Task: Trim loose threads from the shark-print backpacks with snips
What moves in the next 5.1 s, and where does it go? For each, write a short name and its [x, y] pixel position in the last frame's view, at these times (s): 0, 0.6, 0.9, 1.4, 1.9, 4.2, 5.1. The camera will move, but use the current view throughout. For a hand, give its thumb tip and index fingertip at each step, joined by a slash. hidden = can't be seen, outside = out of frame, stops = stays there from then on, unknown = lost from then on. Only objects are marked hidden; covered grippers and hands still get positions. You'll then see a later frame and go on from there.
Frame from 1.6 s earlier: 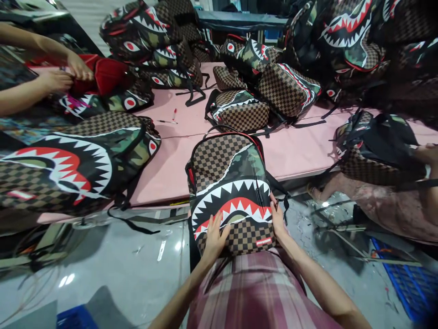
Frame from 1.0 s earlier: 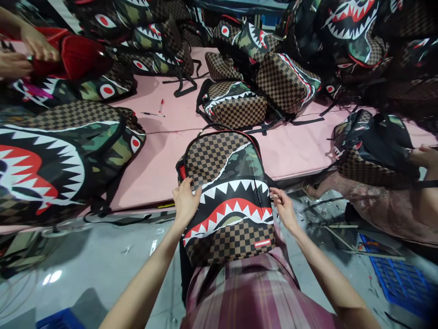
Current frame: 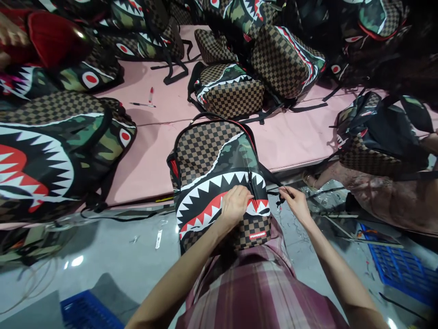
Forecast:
shark-print checkered and camo backpack: [220, 186] [222, 184] [221, 186] [223, 186] [221, 186] [220, 196] [225, 196]
small black thread snips: [283, 193] [275, 196] [265, 198] [265, 197] [248, 182] [273, 150] [273, 150]
left hand: [252, 194]/[250, 198] [255, 195]/[254, 199] [250, 195]/[249, 201] [250, 196]/[244, 208] [234, 178]/[236, 173] [188, 175]/[188, 167] [182, 180]/[179, 177]
right hand: [281, 191]/[278, 189] [273, 199]/[273, 195] [268, 200]/[265, 196] [269, 197]/[267, 193] [252, 183]/[246, 179] [256, 163]/[251, 165] [269, 232]/[257, 217]

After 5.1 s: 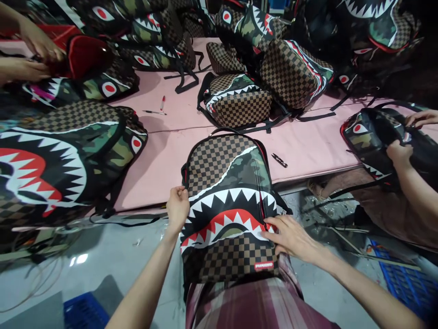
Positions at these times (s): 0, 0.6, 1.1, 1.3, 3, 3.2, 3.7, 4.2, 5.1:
shark-print checkered and camo backpack: [229, 208] [229, 199] [228, 201] [224, 203] [229, 213] [233, 210] stops
left hand: [188, 190]/[184, 187] [265, 264]/[276, 255] [190, 163]/[185, 158] [172, 154]/[175, 150] [210, 221]/[205, 226] [212, 218]/[208, 225] [212, 216]/[206, 224] [213, 213]/[206, 222] [217, 217]/[213, 223]
right hand: [274, 249]/[262, 234] [249, 158]/[252, 160] [245, 140]/[249, 131] [241, 151]/[238, 138] unknown

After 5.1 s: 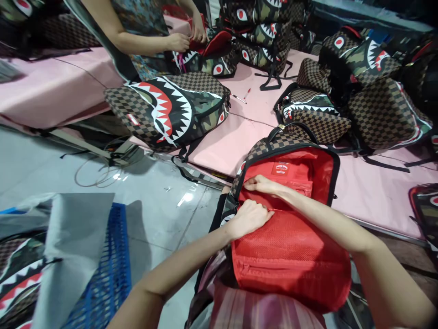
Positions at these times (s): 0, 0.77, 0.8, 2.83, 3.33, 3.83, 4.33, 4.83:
shark-print checkered and camo backpack: [287, 215] [283, 214] [284, 214] [284, 213] [281, 213] [295, 207] [297, 199] [298, 196]
small black thread snips: hidden hidden hidden hidden [343, 188] [359, 185] [361, 185] [363, 185]
left hand: [273, 212]/[262, 215] [261, 201]/[249, 202] [262, 200]/[252, 197] [270, 195]/[255, 193] [274, 195]/[266, 194] [331, 198]/[333, 201] [320, 188]/[321, 187] [324, 186]/[321, 188]

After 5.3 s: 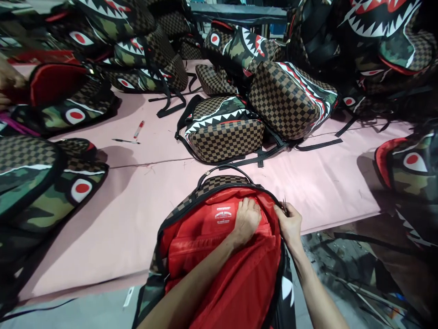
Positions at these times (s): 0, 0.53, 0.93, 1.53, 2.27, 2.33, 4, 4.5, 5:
shark-print checkered and camo backpack: [220, 251] [219, 253] [219, 250] [219, 252] [219, 256] [219, 257] [208, 298] [227, 289] outside
small black thread snips: [285, 207] [281, 205] [274, 214] [265, 209] [262, 207] [262, 207] [335, 215] [295, 271] hidden
left hand: [257, 210]/[258, 212] [259, 210]/[258, 213] [256, 211]/[257, 211] [254, 209]/[257, 211] [253, 210]/[257, 211] [253, 210]/[257, 211] [206, 203]/[201, 206] unknown
right hand: [275, 206]/[275, 207] [273, 205]/[272, 206] [277, 218]/[276, 210] [270, 213]/[267, 215] [265, 210]/[264, 212] [265, 209]/[264, 213] [327, 221]/[327, 216] [286, 270]/[280, 265] unknown

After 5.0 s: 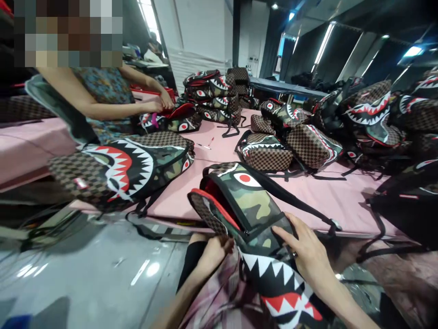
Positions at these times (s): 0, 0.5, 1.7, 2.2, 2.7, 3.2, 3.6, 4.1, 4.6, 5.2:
shark-print checkered and camo backpack: [257, 242] [232, 246] [233, 248] [228, 247] [271, 189] [294, 184] [290, 187] [294, 186] [291, 185] [253, 256]
small black thread snips: [291, 250] [276, 244] hidden hidden hidden [332, 161] [338, 166] [342, 168] [309, 207] [274, 249]
right hand: [302, 243]/[278, 227] [283, 237]/[260, 227] [249, 241]/[233, 237] [236, 195]/[228, 196] [340, 180]/[328, 182] [326, 155]/[311, 140] [329, 157]/[315, 144] [333, 158]/[320, 144] [346, 141]/[337, 130] [271, 251]/[264, 245]

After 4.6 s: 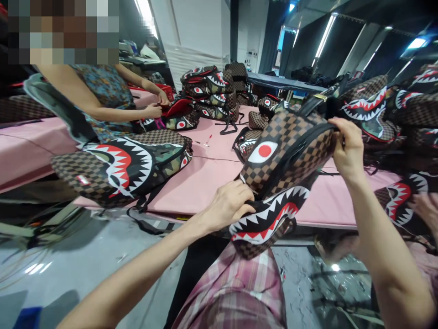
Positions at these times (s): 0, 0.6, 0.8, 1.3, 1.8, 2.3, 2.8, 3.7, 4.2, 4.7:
shark-print checkered and camo backpack: [281, 178] [244, 243] [238, 246] [241, 245] [245, 231] [246, 232] [247, 227] [247, 226] [245, 234] [243, 233]
small black thread snips: [296, 199] [264, 237] [257, 243] [310, 257] [309, 224] [284, 220] [275, 226] [273, 221] [274, 251] [248, 310]
left hand: [255, 206]/[250, 204] [247, 220]/[252, 218] [242, 225]/[249, 220] [253, 234]/[257, 227] [261, 233]/[269, 234] [265, 229]/[265, 237] [264, 228]/[265, 237] [263, 223]/[266, 232] [243, 258]/[242, 245] [214, 294]/[227, 298]
right hand: [332, 137]/[324, 126] [261, 239]/[255, 234] [252, 247]/[252, 248] [294, 241]/[282, 237] [298, 222]/[290, 218] [288, 224]/[285, 217] [276, 225]/[284, 227] [279, 219]/[282, 221] [268, 249]/[258, 249] [250, 280]/[249, 288]

